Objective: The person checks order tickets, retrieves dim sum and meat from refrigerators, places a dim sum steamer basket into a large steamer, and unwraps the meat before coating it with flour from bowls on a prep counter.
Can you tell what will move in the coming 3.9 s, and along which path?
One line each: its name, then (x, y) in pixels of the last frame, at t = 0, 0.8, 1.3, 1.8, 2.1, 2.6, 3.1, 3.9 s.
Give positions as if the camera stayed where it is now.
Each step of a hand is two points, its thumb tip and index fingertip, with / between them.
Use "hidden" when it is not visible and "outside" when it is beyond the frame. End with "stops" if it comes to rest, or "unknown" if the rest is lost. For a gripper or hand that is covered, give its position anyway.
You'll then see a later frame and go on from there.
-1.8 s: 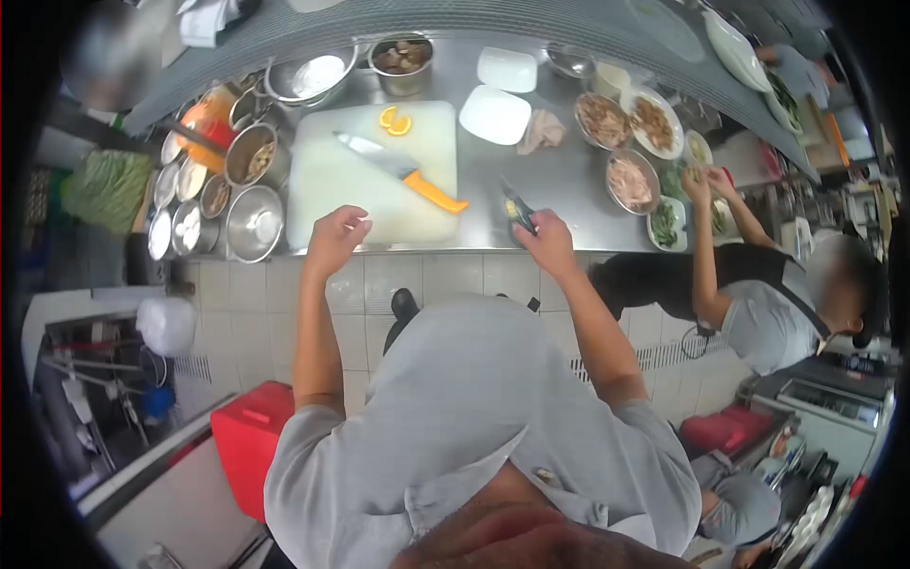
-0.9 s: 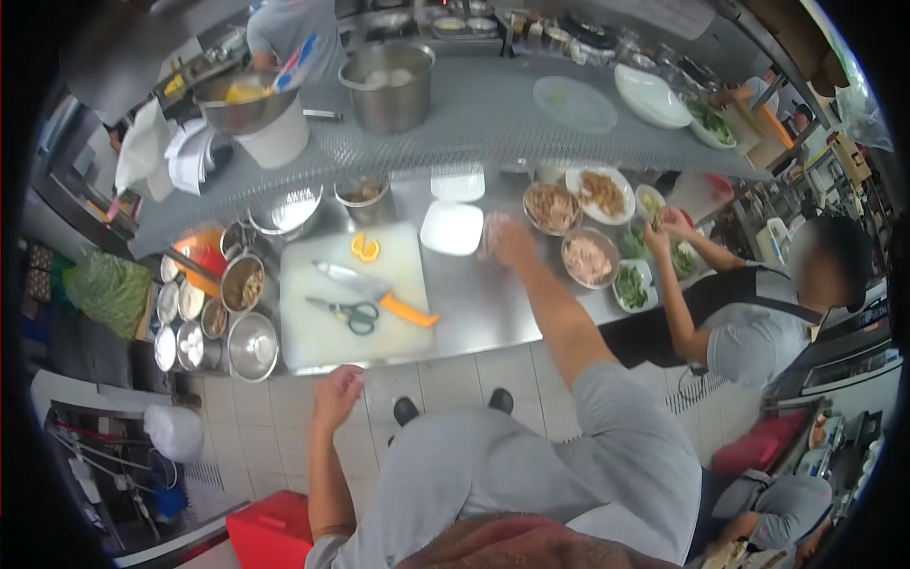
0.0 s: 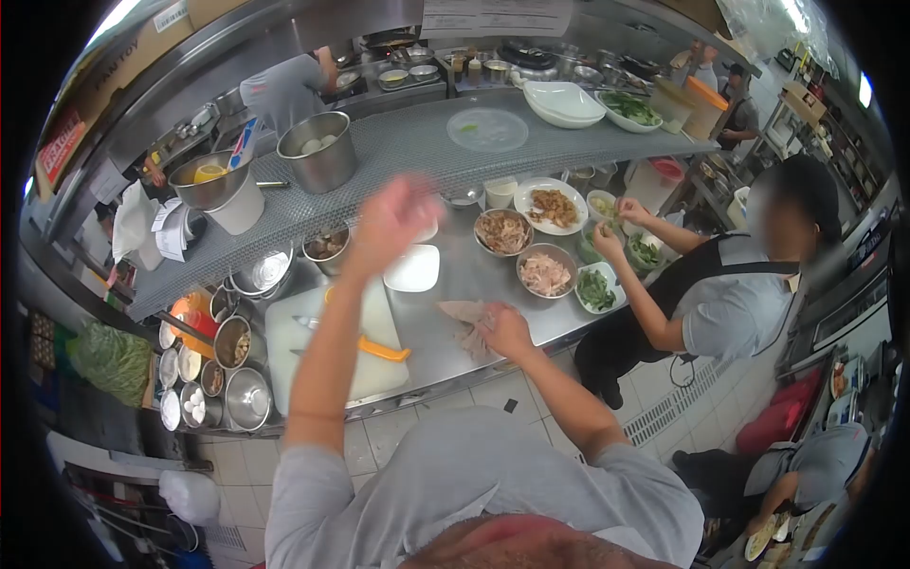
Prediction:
white paper order ticket: hidden (144, 128) (172, 136) (162, 128) stops
white paper order ticket: (458, 17) (458, 17) (458, 17) (458, 17) (458, 17) (458, 17) (463, 23) (197, 111)
white paper order ticket: (533, 17) (533, 17) (533, 17) (543, 17) (537, 35) (562, 46) (551, 43) (264, 70)
left hand: (437, 209)/(431, 184) (142, 158)/(154, 152) (158, 167)/(170, 164) (138, 150)/(159, 155) (305, 109)/(304, 105) (473, 31)/(473, 36) (454, 44)/(457, 51) (202, 132)/(218, 137)
right hand: (484, 321)/(487, 312) (516, 300)/(517, 294) (519, 188)/(519, 180) (562, 21)/(554, 18) (552, 36)/(552, 36) (566, 65)/(570, 64) (553, 62)/(554, 61) (265, 86)/(271, 83)

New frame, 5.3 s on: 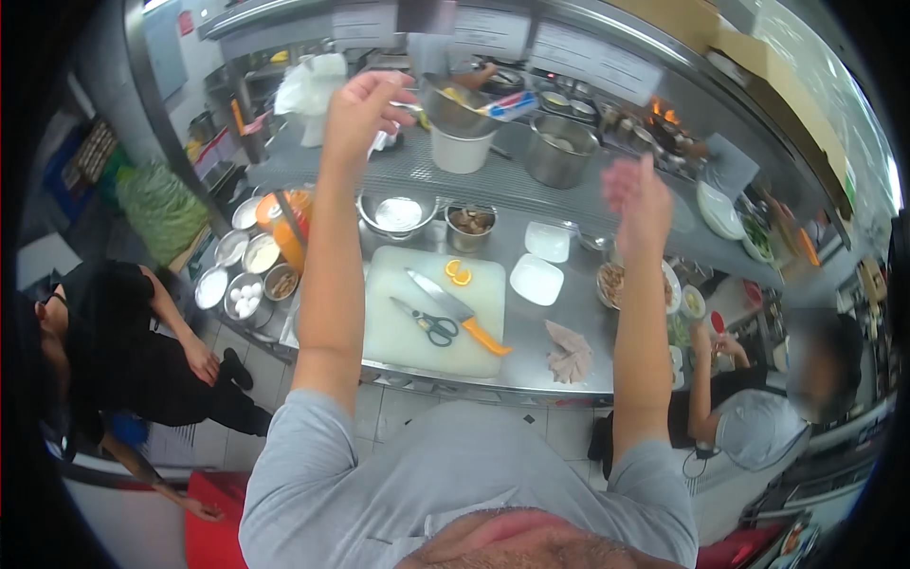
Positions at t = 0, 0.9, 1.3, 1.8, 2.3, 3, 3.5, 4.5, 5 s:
left hand: (395, 78)/(406, 79) (309, 41)/(323, 48) (429, 74)/(419, 61) (432, 440)/(491, 439) (283, 287)/(298, 263) (417, 64)/(422, 57) (444, 73)/(443, 63) (538, 447)/(509, 425) (516, 541)/(477, 512)
right hand: (644, 158)/(620, 166) (573, 357)/(584, 352) (572, 356)/(578, 357) (571, 357)/(579, 358) (570, 361)/(576, 360) (518, 482)/(524, 488) (531, 479)/(539, 472) (507, 493)/(490, 465) (485, 550)/(464, 532)

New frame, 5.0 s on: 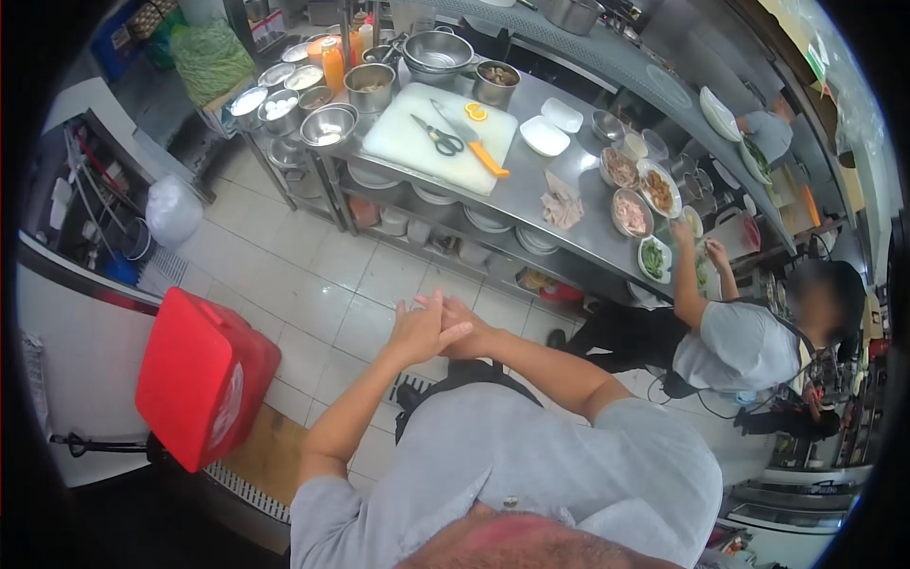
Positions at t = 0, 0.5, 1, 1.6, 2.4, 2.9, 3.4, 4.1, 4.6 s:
round white bowl: hidden hidden hidden hidden hidden hidden (546, 293) (479, 346) (468, 363)
left hand: (467, 329)/(434, 289) (367, 325)/(370, 316) (407, 367)/(407, 363) (422, 357)/(421, 356) (449, 357)/(447, 351) (491, 311)/(490, 304) (527, 296)/(524, 285) (471, 350)/(489, 348) (465, 372)/(470, 370)
right hand: (431, 352)/(415, 319) (460, 351)/(460, 320) (514, 311)/(518, 308) (526, 309)/(537, 289) (551, 239)/(559, 232) (564, 265)/(567, 265) (553, 318)/(552, 309) (633, 276)/(633, 277) (637, 274)/(636, 275)

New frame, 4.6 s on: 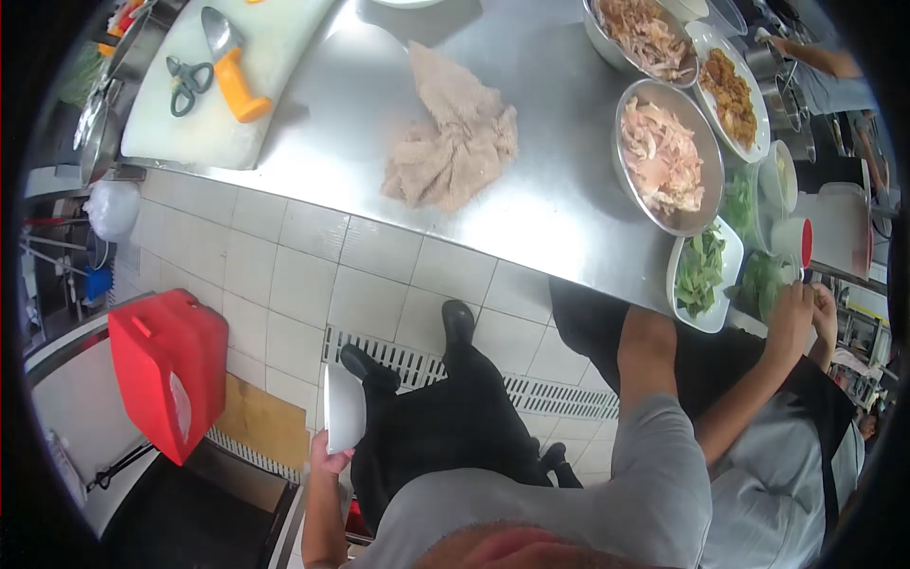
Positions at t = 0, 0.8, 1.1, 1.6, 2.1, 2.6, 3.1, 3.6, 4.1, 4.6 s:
round white bowl: (343, 407) (336, 414) (325, 416) (270, 424) (166, 400) (103, 301) (72, 196) (60, 207) (51, 203) (98, 112)
round white plate: hidden hidden hidden (534, 353) (498, 149) (503, 117) stops
left hand: (334, 425)/(345, 418) (323, 436)/(335, 429) (317, 444)/(326, 431) (264, 450)/(274, 435) (163, 428)/(171, 403) (94, 353)/(108, 313) (55, 237)/(67, 203) (48, 241)/(57, 209) (44, 215)/(53, 190) unknown
right hand: (666, 231)/(665, 230) (671, 240)/(670, 236) (669, 254)/(668, 248) (557, 388)/(562, 377) (537, 199)/(544, 185) (532, 172)/(531, 205) unknown

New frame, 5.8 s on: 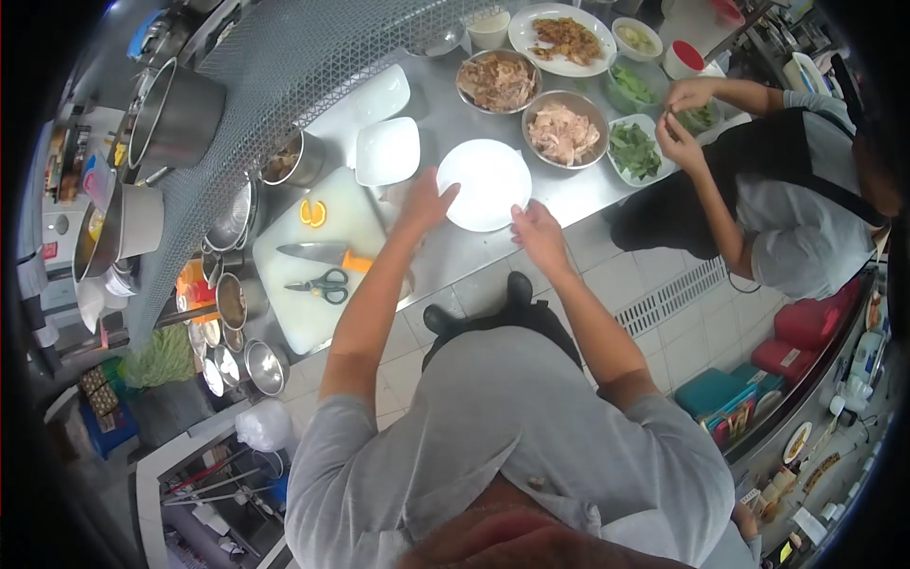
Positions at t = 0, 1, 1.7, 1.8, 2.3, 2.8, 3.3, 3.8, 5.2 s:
round white bowl: (483, 184) (438, 118) (409, 88) stops
round white plate: (485, 192) (443, 127) (414, 97) stops
square white dish: (381, 94) (351, 126) (349, 125) (350, 122) (339, 123) stops
small steel mixing bowl: (434, 38) hidden hidden hidden (444, 26) (415, 27) (390, 232) (241, 378) (247, 359)
left hand: (451, 187)/(437, 172) (343, 153)/(344, 148) (348, 148)/(346, 144) (356, 135)/(351, 131) (451, 54)/(437, 43) (416, 28)/(417, 25) (389, 279)/(392, 272) (260, 402)/(257, 396) (399, 349)/(383, 321)
right hand: (514, 210)/(525, 206) (452, 139)/(457, 147) (420, 93)/(426, 105) (420, 100)/(431, 110) (524, 255)/(524, 247) (543, 275)/(543, 267) (481, 277)/(482, 266) (421, 332)/(426, 319) (447, 241)/(451, 234)

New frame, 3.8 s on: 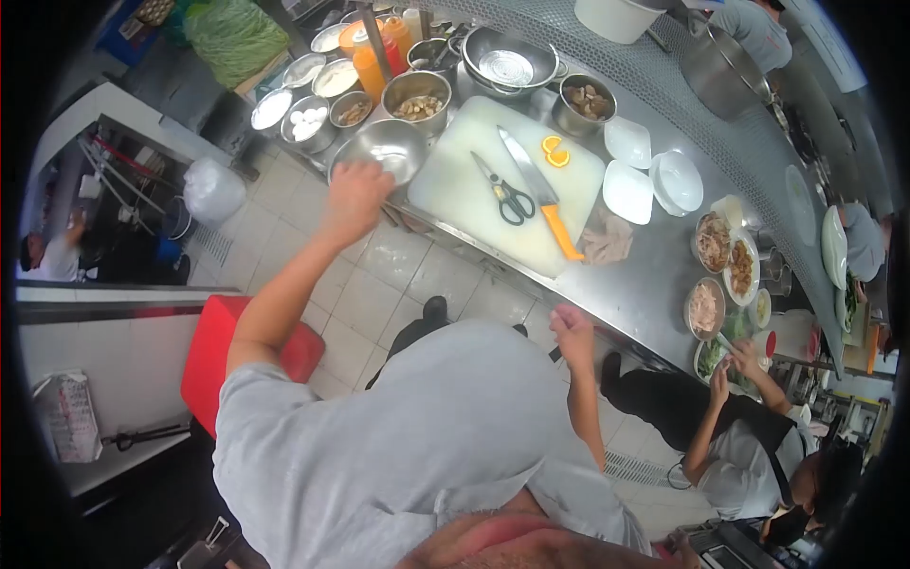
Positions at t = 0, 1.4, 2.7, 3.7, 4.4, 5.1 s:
beige wiping cloth: (606, 238) (613, 259) (613, 280) stops
small steel mixing bowl: (381, 154) (363, 143) stops
left hand: (379, 195)/(387, 189) (574, 318)/(587, 290) (495, 291)/(504, 268) (410, 83)/(410, 77) (331, 125)/(324, 123) (333, 150)/(329, 156)
right hand: (553, 315)/(556, 310) (615, 285)/(619, 285) unknown

